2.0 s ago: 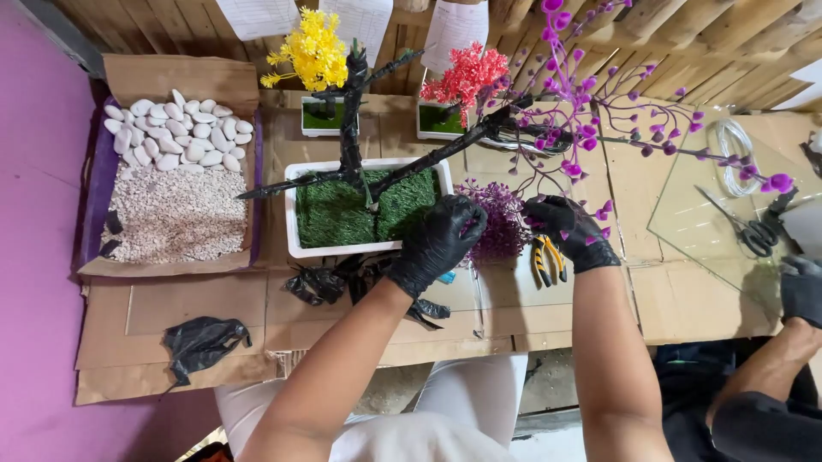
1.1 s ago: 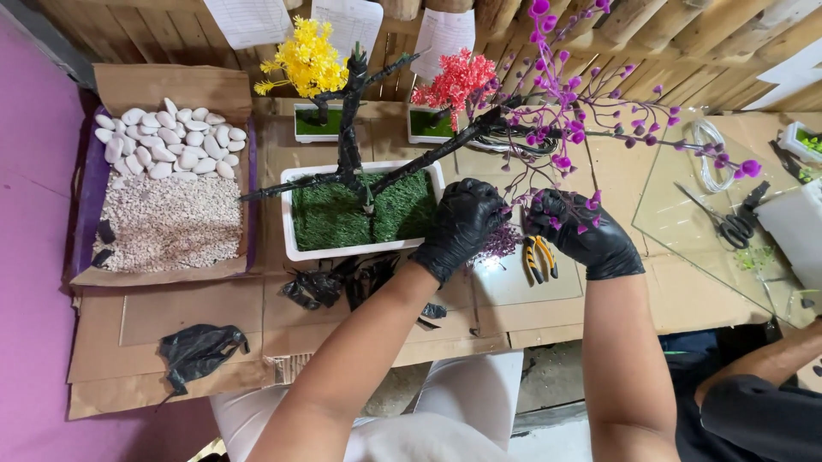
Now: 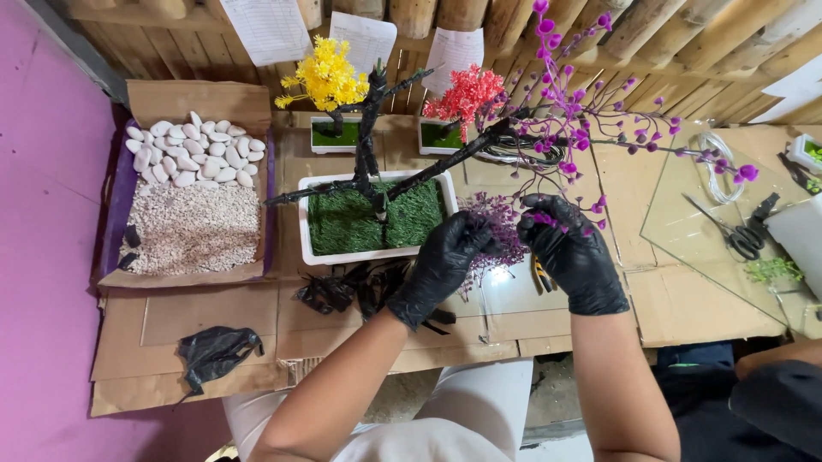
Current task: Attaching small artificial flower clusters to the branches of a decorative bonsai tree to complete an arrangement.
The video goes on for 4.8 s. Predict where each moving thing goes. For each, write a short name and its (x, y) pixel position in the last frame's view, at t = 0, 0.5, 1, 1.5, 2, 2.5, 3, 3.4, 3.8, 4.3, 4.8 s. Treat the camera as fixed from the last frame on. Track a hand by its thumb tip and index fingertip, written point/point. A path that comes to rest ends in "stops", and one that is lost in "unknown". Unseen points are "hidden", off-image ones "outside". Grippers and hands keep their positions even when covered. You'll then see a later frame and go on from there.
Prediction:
purple flower sprig: (542, 221) (449, 267) (497, 212) (470, 166) (490, 118) (490, 121) (487, 129) (493, 129) (496, 155) (498, 157) (506, 144)
left hand: (501, 231)/(501, 232) (437, 241)/(427, 225) (473, 204)/(469, 192) (462, 160)/(457, 143) (491, 104)/(488, 97) (493, 102)/(494, 94) (496, 103)/(498, 98) (498, 112)/(499, 106) (501, 121)/(502, 107) (493, 128)/(497, 111) (498, 116)/(499, 115)
right hand: (550, 207)/(533, 198) (448, 272)/(449, 245) (465, 216)/(472, 207) (464, 209)/(469, 192) (466, 230)/(462, 220) (493, 171)/(504, 150) (484, 138)/(494, 127) (487, 131)/(488, 129) (490, 138)/(492, 138) (480, 141)/(484, 135) (486, 138)/(503, 131)

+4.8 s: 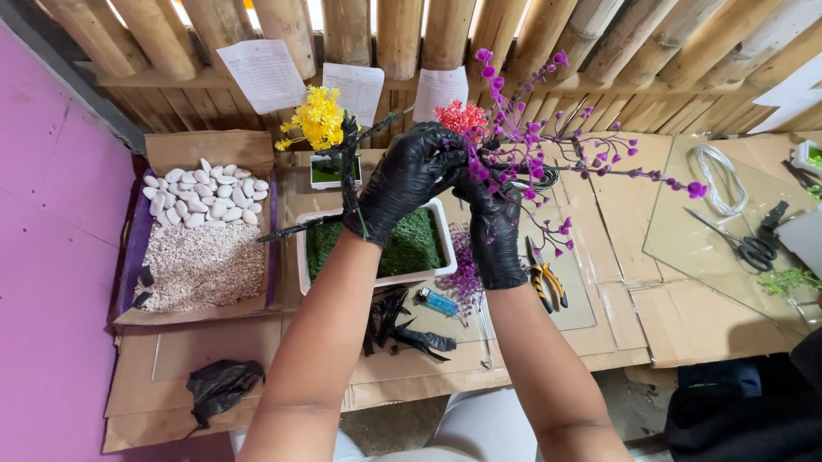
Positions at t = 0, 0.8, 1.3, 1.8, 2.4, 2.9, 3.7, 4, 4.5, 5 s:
purple flower sprig: (480, 173) (480, 180) (477, 193) stops
purple flower sprig: hidden hidden hidden hidden hidden (515, 246) (549, 240) (564, 235) (551, 242) (559, 237)
left hand: (469, 149)/(469, 148) (476, 146)/(475, 137) (417, 235)/(417, 221) (426, 261)/(425, 253) (419, 256)/(418, 247) (420, 254)/(418, 247) (502, 258)/(499, 256) (501, 245)/(498, 244) (510, 245)/(503, 240) (496, 246)/(486, 216)
right hand: (465, 168)/(481, 160) (471, 171)/(477, 161) (519, 226)/(520, 219) (514, 261)/(511, 248) (526, 269)/(526, 263) (541, 235)/(546, 218) (583, 214)/(587, 206) (628, 210)/(631, 204) (560, 220)/(567, 214) (595, 211)/(605, 206)

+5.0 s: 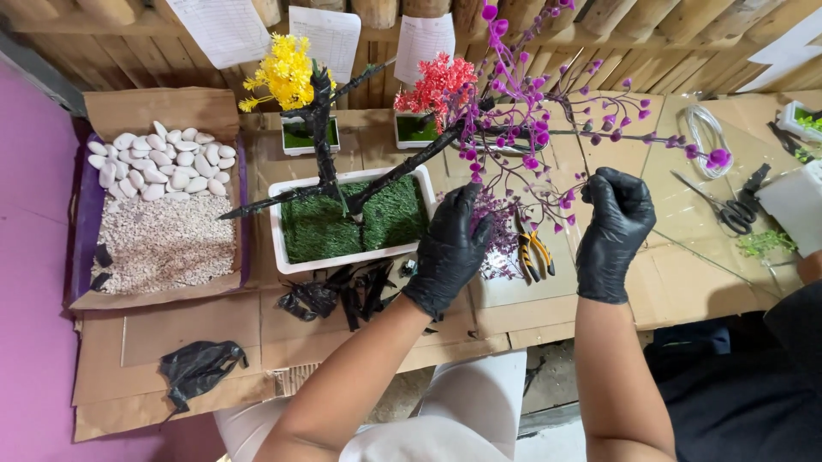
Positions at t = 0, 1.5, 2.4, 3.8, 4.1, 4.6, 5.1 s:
purple flower sprig: (554, 205) (434, 204) (435, 193) (389, 91) (394, 81) (424, 90) (463, 121)
left hand: (488, 216)/(477, 184) (477, 224)/(473, 212) (436, 243)/(432, 233) (427, 126)/(416, 118) (433, 126)/(426, 119) (433, 128)/(429, 118) (440, 143)/(448, 131)
right hand: (593, 177)/(604, 172) (504, 236)/(497, 235) (436, 251)/(434, 246) (443, 154)/(454, 132) (426, 148)/(444, 129) (468, 141)/(450, 126) (467, 131)/(451, 127)

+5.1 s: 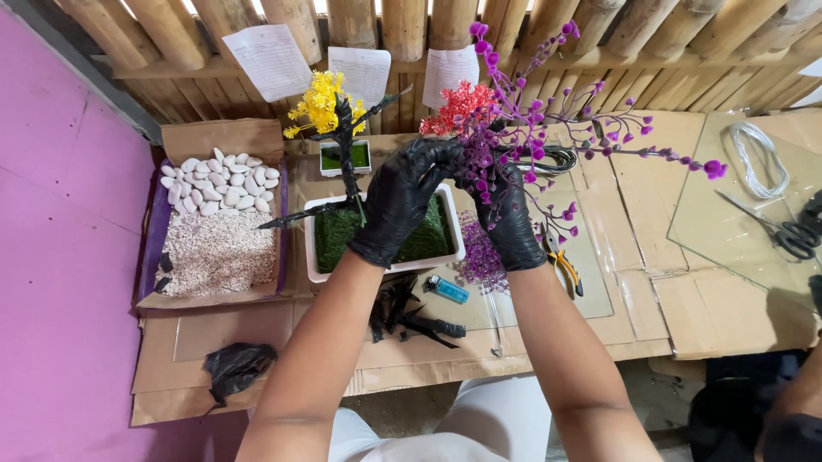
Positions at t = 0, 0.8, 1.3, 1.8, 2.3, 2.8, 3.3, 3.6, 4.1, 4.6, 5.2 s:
purple flower sprig: (477, 141) (481, 157) (476, 161) (469, 163) (470, 143) (466, 148) stops
left hand: (453, 160)/(460, 150) (450, 160)/(458, 155) (447, 164)/(448, 152) (450, 166)/(449, 158) (446, 167)/(449, 154) (452, 165)/(451, 153) (446, 173)/(441, 151) (420, 248)/(414, 233) (406, 251)/(408, 241) stops
right hand: (484, 151)/(471, 147) (514, 139)/(490, 148) (507, 137)/(486, 149) (509, 146)/(489, 150) (506, 152)/(487, 148) (510, 155)/(492, 145) (504, 206)/(507, 194) (537, 245)/(540, 238) (513, 242)/(513, 234) (521, 226)/(520, 214) (532, 200)/(537, 189)

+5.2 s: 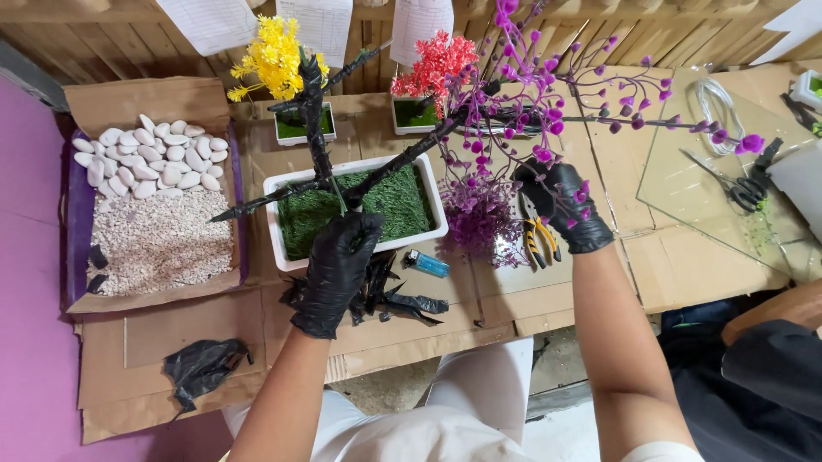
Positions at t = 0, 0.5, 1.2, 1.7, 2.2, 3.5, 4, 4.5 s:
purple flower sprig: (498, 184) (531, 183) (622, 152) (442, 238) (404, 202) (394, 62) (412, 44) (423, 78)
left hand: (384, 228)/(384, 219) (432, 240)/(429, 222) (475, 196)/(481, 189) (479, 247)/(464, 231) (418, 235)/(411, 226) (412, 126)/(405, 126) (394, 111)/(378, 104) (402, 118)/(397, 113)
right hand: (518, 170)/(523, 157) (567, 173)/(576, 162) (665, 169)/(677, 167) (476, 246)/(473, 238) (413, 237)/(414, 228) (447, 176)/(445, 164) stops

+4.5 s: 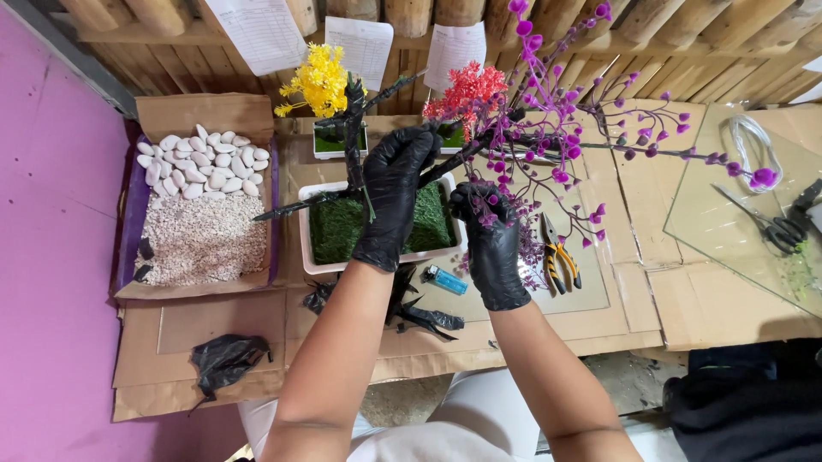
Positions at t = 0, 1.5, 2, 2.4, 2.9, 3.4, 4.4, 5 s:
purple flower sprig: (450, 103) (400, 110) (409, 112) (410, 119) (425, 104) (407, 109) (406, 117) (406, 117)
left hand: (428, 138)/(424, 133) (432, 150)/(424, 151) (439, 146)/(431, 151) (440, 150)/(433, 158) (437, 146)/(436, 148) (430, 161)/(429, 147) (380, 249)/(376, 233) (375, 248)/(373, 233)
right hand: (472, 195)/(468, 187) (423, 176)/(435, 155) (429, 176)/(442, 152) (428, 175)/(443, 152) (425, 171)/(438, 149) (432, 188)/(443, 164) (506, 234)/(519, 238) (532, 218)/(541, 205)

